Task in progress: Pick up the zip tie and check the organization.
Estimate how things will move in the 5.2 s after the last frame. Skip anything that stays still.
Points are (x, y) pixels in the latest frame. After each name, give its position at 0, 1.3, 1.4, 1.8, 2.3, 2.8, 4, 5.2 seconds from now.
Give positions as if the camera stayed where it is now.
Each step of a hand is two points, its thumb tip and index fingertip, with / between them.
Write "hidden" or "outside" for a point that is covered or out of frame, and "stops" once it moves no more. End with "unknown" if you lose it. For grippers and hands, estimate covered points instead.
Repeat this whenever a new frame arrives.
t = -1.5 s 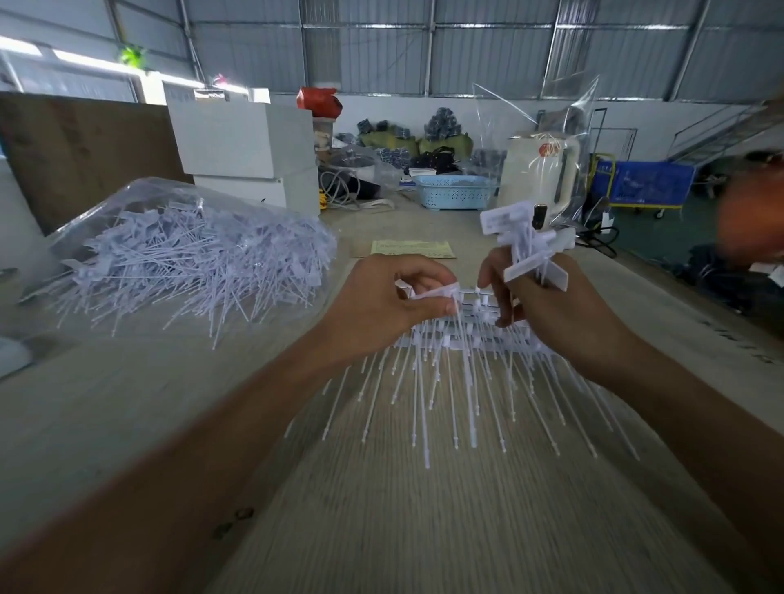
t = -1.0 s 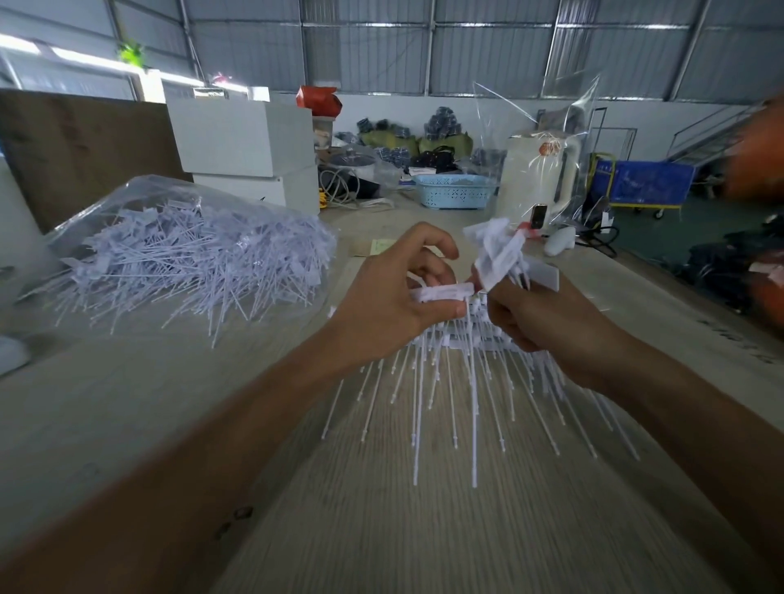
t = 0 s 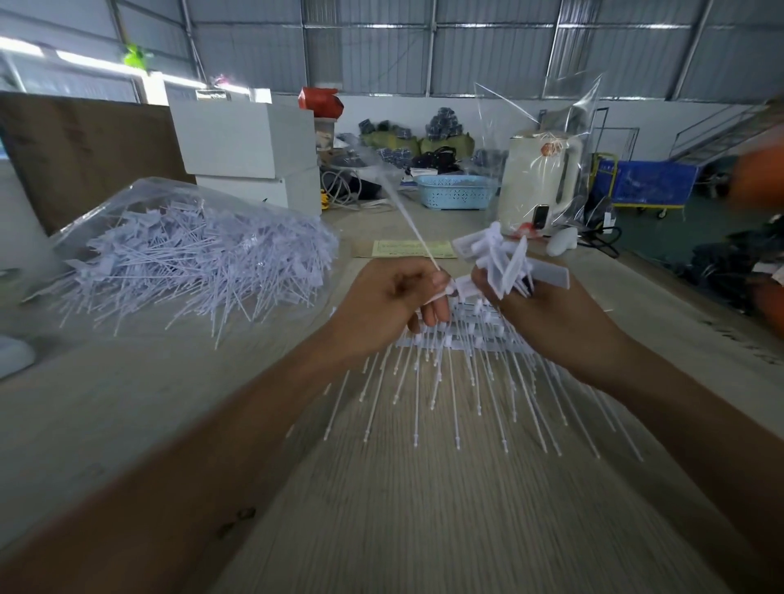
bunch of white tag zip ties: (507, 263) (534, 260) (533, 262) (506, 268) (523, 267) (545, 255) (424, 229) hidden
white tag zip tie: (448, 285) (423, 264) (439, 266) (444, 271) hidden hidden hidden hidden
left hand: (437, 278)/(442, 303) (410, 250)/(426, 246) (425, 257)/(436, 250) (427, 247)/(439, 245) (417, 229)/(419, 272) (444, 283)/(457, 285) (381, 281)/(381, 308) unknown
right hand: (475, 273)/(472, 291) (493, 266)/(493, 290) (490, 269)/(478, 287) (446, 280)/(463, 312) (482, 260)/(468, 282) (492, 262)/(485, 252) (420, 317)/(412, 271) unknown

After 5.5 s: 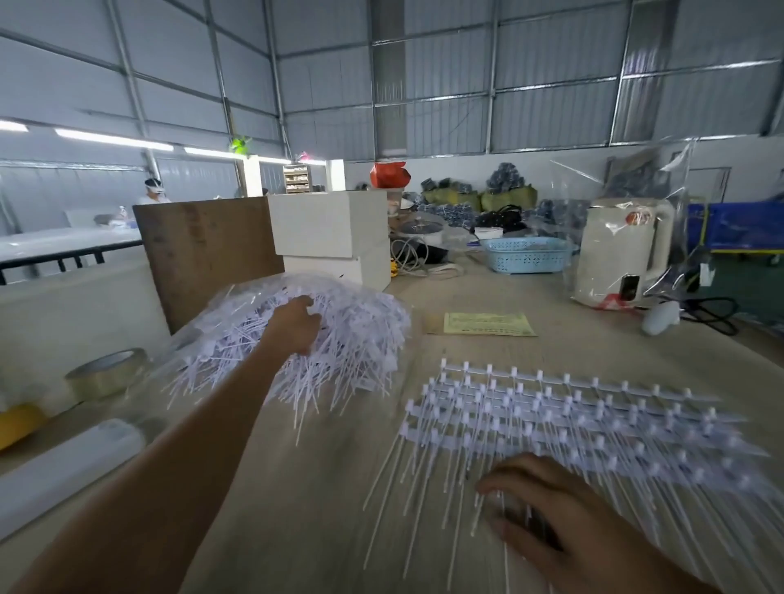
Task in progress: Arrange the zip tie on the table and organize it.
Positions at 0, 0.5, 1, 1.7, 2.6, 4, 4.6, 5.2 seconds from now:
strip of joined white zip ties: (567, 381) (567, 381) (567, 381) (592, 390) (572, 359) (667, 272) (509, 288) (628, 336)
left hand: (313, 315)/(314, 307) (417, 387)/(407, 404) (435, 368)/(415, 382) (449, 392)/(442, 407) (442, 341)/(437, 332) (592, 316)/(625, 248) (658, 324)/(645, 277) (629, 325)/(630, 351)
right hand: (488, 527)/(467, 499) (562, 430)/(545, 420) (720, 432)/(735, 445) (759, 421)/(752, 411) (746, 423)/(738, 429) (690, 351)/(662, 334) (750, 324)/(724, 308) (727, 346)/(684, 331)

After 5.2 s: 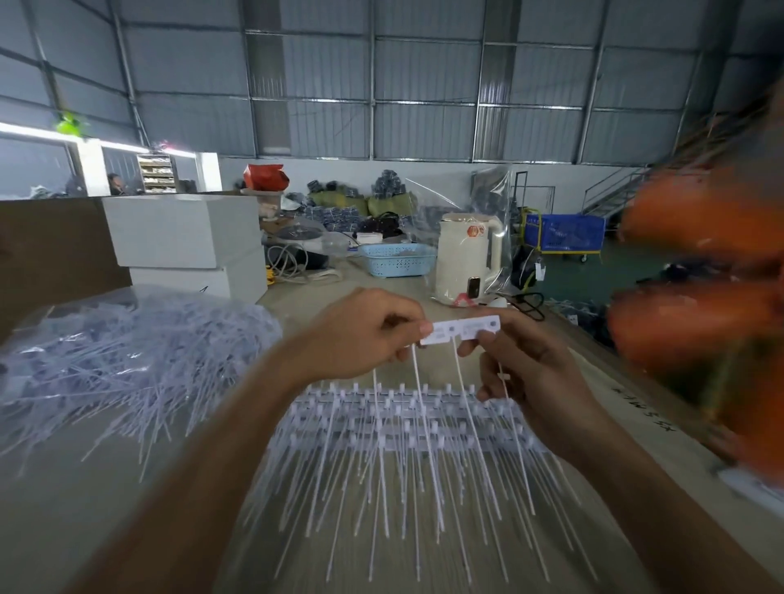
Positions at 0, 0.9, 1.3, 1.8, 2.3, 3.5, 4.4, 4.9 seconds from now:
strip of joined white zip ties: (410, 336) (417, 360) (423, 366) (414, 376) (398, 378) (398, 373) (347, 343) (363, 344)
small bunch of white tag zip ties: hidden hidden hidden hidden (448, 358) (459, 340) (471, 355) (461, 328)
left hand: (429, 325)/(429, 344) (447, 329)/(427, 364) (456, 333)/(429, 363) (455, 354)/(439, 375) (437, 366)/(443, 358) (425, 360)/(421, 380) (459, 358)/(454, 363) (444, 358)/(433, 341)
right hand: (484, 335)/(463, 326) (472, 350)/(455, 341) (473, 344)/(474, 317) (484, 354)/(458, 351) (451, 365)/(443, 352) (450, 367)/(448, 368) (473, 361)/(464, 389) (455, 352)/(446, 377)

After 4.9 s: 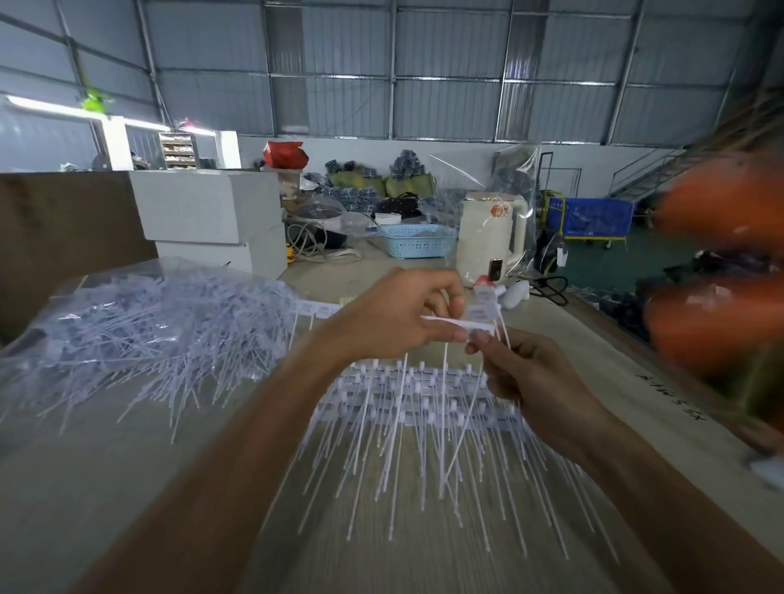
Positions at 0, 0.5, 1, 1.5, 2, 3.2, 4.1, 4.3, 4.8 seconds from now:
strip of joined white zip ties: (386, 318) (413, 319) (424, 327) (366, 298) (374, 327) (431, 328) (387, 343) (386, 337) (412, 331)
small bunch of white tag zip ties: (486, 305) (503, 293) (514, 293) (476, 318) (498, 297) (521, 304) (489, 308) (487, 310) (501, 297)
left hand: (468, 336)/(457, 318) (454, 289)/(435, 319) (474, 302)/(461, 329) (454, 328)/(434, 340) (457, 324)/(458, 305) (467, 304)/(454, 328) (438, 338)/(454, 343) (440, 338)/(447, 330) (450, 311)/(446, 309)
right hand: (480, 329)/(469, 354) (484, 318)/(475, 349) (501, 312)/(500, 339) (471, 354)/(481, 351) (495, 313)/(466, 350) (498, 323)/(501, 349) (469, 335)/(477, 374) (465, 335)/(470, 369) (474, 327)/(480, 361)

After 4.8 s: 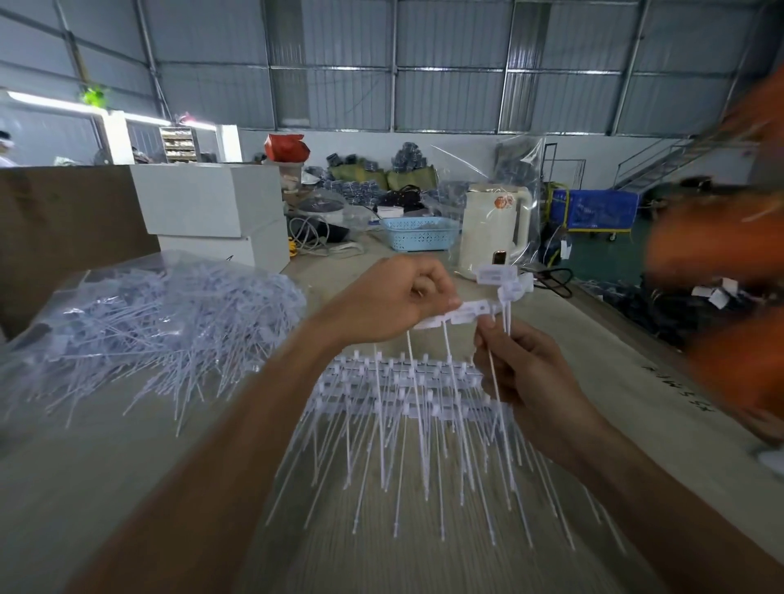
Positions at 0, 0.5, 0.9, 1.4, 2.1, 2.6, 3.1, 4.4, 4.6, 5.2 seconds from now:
strip of joined white zip ties: (416, 322) (435, 312) (436, 321) (434, 333) (372, 316) (408, 316) (423, 290) (398, 294) stops
small bunch of white tag zip ties: (507, 288) (527, 286) (525, 293) (510, 301) (464, 325) (504, 294) (534, 277) (492, 303) (501, 296) (501, 299)
left hand: (455, 302)/(451, 300) (461, 286)/(453, 314) (466, 297)/(443, 322) (467, 314)/(447, 345) (437, 337)/(418, 333) (448, 316)/(461, 313) (467, 274)/(442, 302) (455, 300)/(437, 306) (463, 293)/(435, 297) (443, 291)/(428, 297)
right hand: (480, 318)/(486, 352) (504, 310)/(501, 347) (491, 317)/(483, 340) (495, 320)/(485, 344) (457, 351)/(457, 372) (488, 316)/(475, 350) (501, 308)/(496, 343) (477, 329)/(475, 353) (482, 325)/(497, 357) (478, 327)/(490, 356)

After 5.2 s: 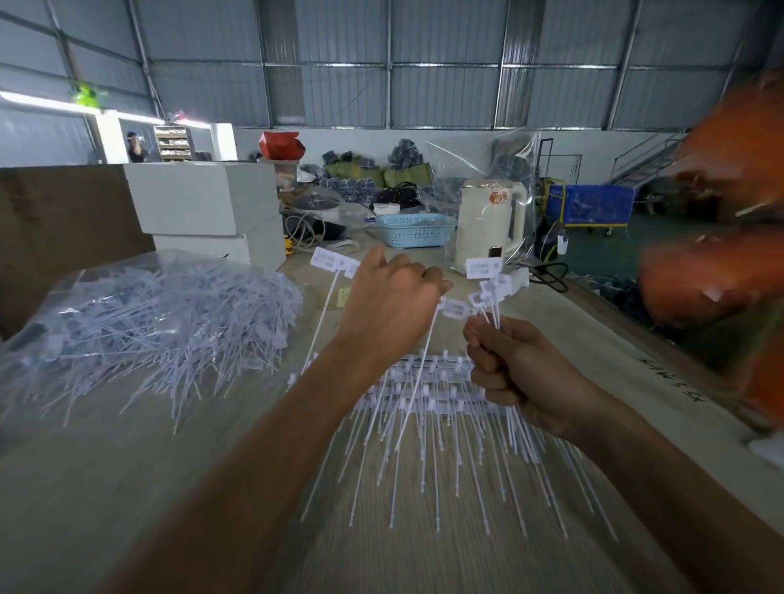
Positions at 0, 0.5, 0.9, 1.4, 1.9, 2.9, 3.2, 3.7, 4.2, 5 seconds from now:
strip of joined white zip ties: (394, 287) (416, 306) (441, 302) (446, 312) (452, 313) (450, 312) (449, 311) (451, 313) (460, 295) (455, 317)
small bunch of white tag zip ties: (492, 291) (526, 275) (533, 271) (521, 285) (516, 287) (525, 280) (532, 279) (509, 287) (545, 274) (494, 306)
left hand: (436, 285)/(421, 291) (429, 290)/(443, 295) (465, 286)/(450, 302) (465, 297)/(446, 322) (476, 295)/(448, 316) (451, 321)/(472, 306) (451, 317)/(455, 306) (459, 321)/(456, 306) (478, 269)/(453, 296) (462, 300)/(444, 333)
right hand: (470, 320)/(482, 348) (490, 307)/(479, 322) (492, 299)/(475, 321) (478, 314)/(487, 339) (484, 306)/(498, 343) (488, 306)/(483, 336) (483, 313)/(476, 329) (467, 321)/(488, 356) (502, 290)/(502, 333) (488, 318)/(497, 330)

